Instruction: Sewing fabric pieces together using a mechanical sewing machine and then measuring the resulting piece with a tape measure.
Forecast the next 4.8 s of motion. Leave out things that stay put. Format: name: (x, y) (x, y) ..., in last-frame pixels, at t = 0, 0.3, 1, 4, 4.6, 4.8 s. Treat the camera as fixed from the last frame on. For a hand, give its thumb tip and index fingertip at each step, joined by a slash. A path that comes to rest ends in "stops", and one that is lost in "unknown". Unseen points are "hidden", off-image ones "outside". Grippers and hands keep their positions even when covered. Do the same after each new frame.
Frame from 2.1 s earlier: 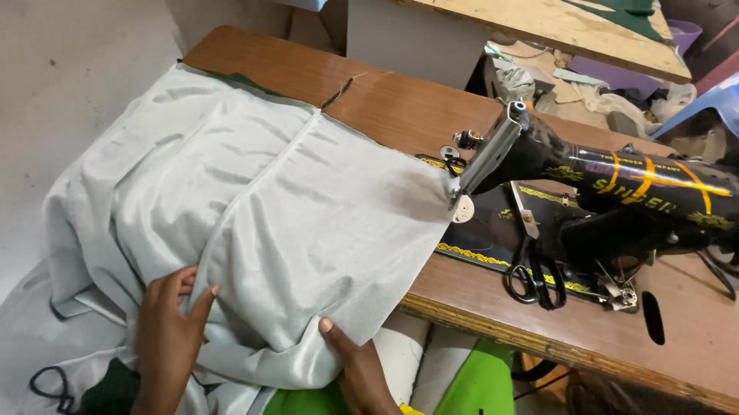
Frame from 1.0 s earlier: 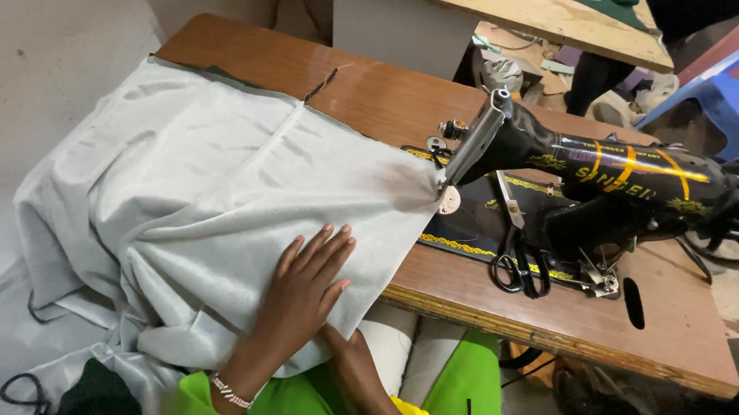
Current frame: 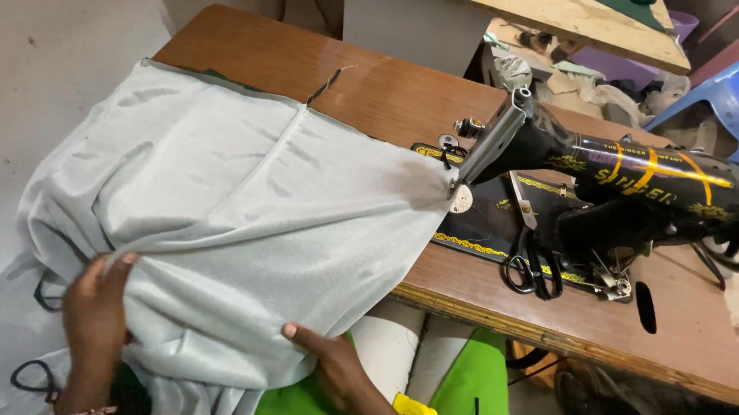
light grey satin fabric: (225, 219) (228, 216) (233, 232) (230, 233) (221, 243) (222, 246)
left hand: (129, 256)/(134, 275) (105, 201)/(83, 203) (273, 362)/(266, 349) (141, 250)/(142, 244) (88, 314)/(94, 318) (137, 327)/(139, 324)
right hand: (287, 328)/(296, 305) (279, 335)/(300, 304) (284, 351)/(286, 338) outside/(309, 404) outside outside

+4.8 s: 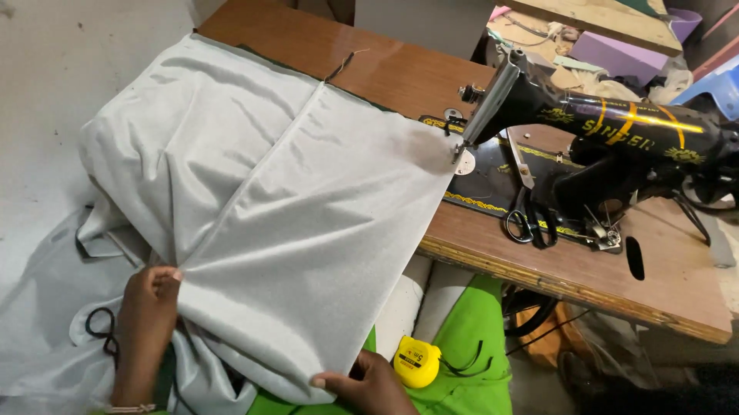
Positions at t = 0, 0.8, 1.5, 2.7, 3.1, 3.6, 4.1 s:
yellow tape measure: (416, 361) (408, 362) (390, 390) (435, 397) (382, 383) (333, 401) (332, 404)
left hand: (175, 272)/(175, 273) (361, 347)/(362, 352) (360, 388)/(339, 375) (180, 300)/(191, 285) (157, 284)/(155, 269) (66, 231)/(50, 217) (93, 221)/(80, 213)
right hand: (312, 381)/(320, 363) (392, 387)/(401, 328) (376, 392)/(373, 371) (428, 404)/(424, 403) (339, 348)/(341, 334) (293, 364)/(307, 361) (295, 364)/(307, 384)

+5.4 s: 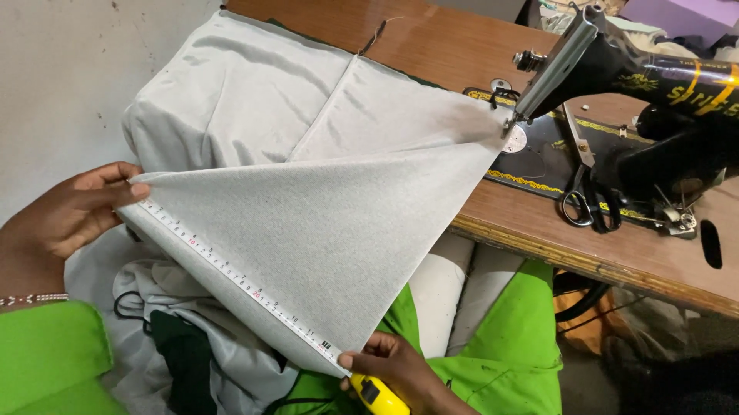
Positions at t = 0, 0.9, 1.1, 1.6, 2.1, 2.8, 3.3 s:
yellow tape measure: (379, 395) (371, 398) (371, 398) (369, 398) (370, 397) (369, 396) (359, 395)
left hand: (145, 191)/(145, 183) (138, 180)/(160, 172) (140, 181)/(158, 173) (141, 185)/(154, 177) (142, 186)/(153, 178) (144, 176)/(152, 176) (302, 362)/(297, 361)
right hand: (341, 360)/(346, 358) (335, 365)/(336, 351) (335, 364)/(334, 351) (335, 364)/(336, 351) (334, 364)/(336, 355) (336, 366)/(336, 363) (333, 368)/(327, 364)

